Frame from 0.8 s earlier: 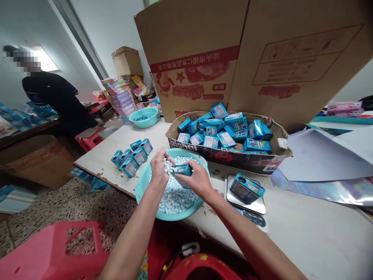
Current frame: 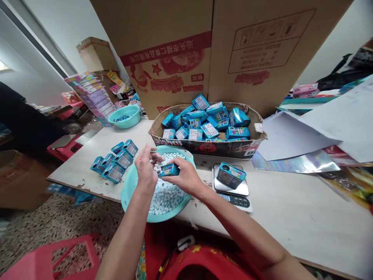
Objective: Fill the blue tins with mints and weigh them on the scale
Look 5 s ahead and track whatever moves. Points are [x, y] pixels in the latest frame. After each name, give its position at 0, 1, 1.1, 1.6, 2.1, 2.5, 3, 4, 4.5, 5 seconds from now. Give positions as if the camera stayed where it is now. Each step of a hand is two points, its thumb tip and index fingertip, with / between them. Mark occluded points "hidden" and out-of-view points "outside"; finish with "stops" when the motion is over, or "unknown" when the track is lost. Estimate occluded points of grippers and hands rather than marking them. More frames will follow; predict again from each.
blue mint tin: [168, 170] [237, 205] [282, 210] [300, 209] [300, 209] [300, 209] [300, 209] [299, 208] [241, 172] [239, 170]
blue mint tin: [231, 176] [231, 176] [231, 176] [231, 176] [211, 159] [183, 160] [182, 160] [131, 168] [114, 171] [114, 171]
left hand: [150, 145]/[155, 149] [180, 156]/[176, 157] [185, 169]/[180, 167] [179, 179]/[176, 181] [171, 160]/[176, 160] [159, 156]/[168, 152] [163, 160]/[166, 156] unknown
right hand: [163, 177]/[166, 166] [241, 216]/[243, 194] [278, 215]/[283, 202] [289, 208]/[322, 203] [214, 166]/[217, 157] [183, 166]/[182, 157] [182, 167]/[183, 158] [297, 204]/[320, 194] [239, 171]/[244, 164] [292, 188]/[293, 185]

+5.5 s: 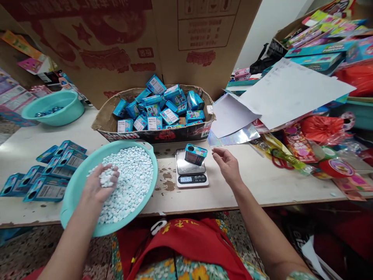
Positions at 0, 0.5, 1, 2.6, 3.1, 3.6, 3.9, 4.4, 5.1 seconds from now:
blue mint tin: [195, 154] [160, 157] [126, 172] [188, 162] stops
blue mint tin: hidden hidden hidden hidden hidden [150, 126] [124, 159] [111, 178] [113, 173]
left hand: [102, 167]/[107, 168] [90, 155]/[92, 166] [84, 146]/[91, 159] [134, 189]/[132, 180] [132, 187]/[132, 181] unknown
right hand: [214, 155]/[214, 150] [157, 165]/[160, 153] [117, 182]/[121, 168] unknown

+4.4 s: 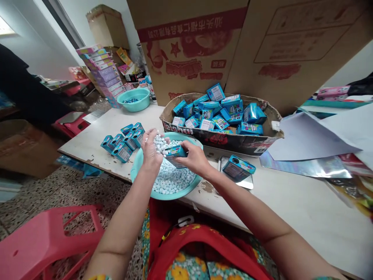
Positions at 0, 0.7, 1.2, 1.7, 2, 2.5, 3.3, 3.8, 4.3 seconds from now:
blue mint tin: [175, 155] [178, 151] [176, 152] [177, 154] [185, 149] [186, 148] [175, 157] [176, 153] [177, 153]
left hand: [159, 129]/[156, 132] [163, 125]/[161, 133] [162, 124]/[164, 132] [169, 124]/[171, 131] [173, 151]/[169, 152] [175, 163]/[172, 162] [161, 133]/[158, 137] [164, 129]/[160, 135] [167, 126]/[163, 133]
right hand: [173, 159]/[177, 153] [174, 156]/[178, 150] [175, 158]/[178, 151] [176, 157]/[178, 150] [187, 152]/[189, 144] [185, 152]/[189, 145] [172, 162]/[177, 155] [174, 158]/[178, 151] [175, 157]/[180, 150]

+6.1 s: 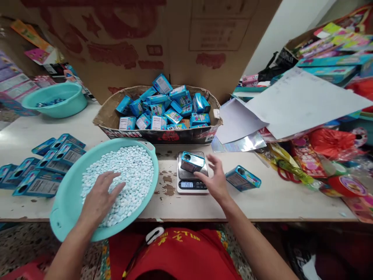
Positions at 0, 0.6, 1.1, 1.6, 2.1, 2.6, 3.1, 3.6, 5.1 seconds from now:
blue mint tin: [192, 162] [131, 162] [132, 161] [18, 166] [45, 180] [43, 184] stops
blue mint tin: [243, 179] [243, 179] [243, 179] [243, 179] [234, 168] [193, 157] [193, 157] [193, 157] [135, 170]
right hand: [200, 171]/[211, 158] [122, 170]/[121, 161] [125, 173]/[130, 159] [220, 159]/[238, 144] [230, 167]/[241, 161] [217, 156]/[224, 145] [236, 171]/[239, 167] [232, 169]/[232, 166] [129, 179]/[130, 168]

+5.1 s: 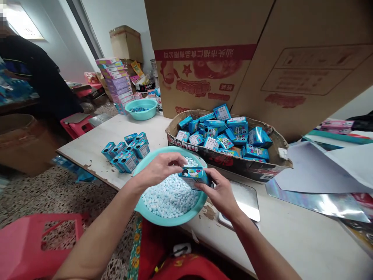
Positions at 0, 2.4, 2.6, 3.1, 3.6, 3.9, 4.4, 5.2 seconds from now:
blue mint tin: hidden hidden hidden hidden [209, 144] [208, 142] [244, 149] [183, 174]
cluster of blue tins: [126, 151] [122, 144] [122, 144] [119, 141] stops
left hand: [183, 169]/[186, 167] [125, 156]/[104, 147] [125, 154]/[103, 147] [120, 145]/[121, 140] [120, 147]/[116, 134] [156, 160]/[157, 153] [201, 178]/[199, 172] unknown

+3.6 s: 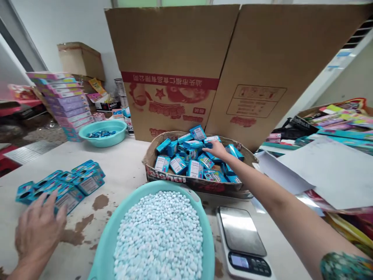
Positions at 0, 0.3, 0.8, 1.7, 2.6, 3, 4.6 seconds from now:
blue mint tin: [195, 170] [194, 168] [242, 179] [181, 229] [177, 223] [175, 230] [211, 222]
left hand: [68, 206]/[59, 186] [135, 212]/[135, 200] [200, 221]/[194, 211] unknown
right hand: [201, 148]/[205, 144] [195, 173]/[196, 162] [261, 174]/[253, 166] [175, 250]/[176, 228] [173, 242]/[176, 222] [172, 249]/[177, 225] [212, 237]/[214, 216]

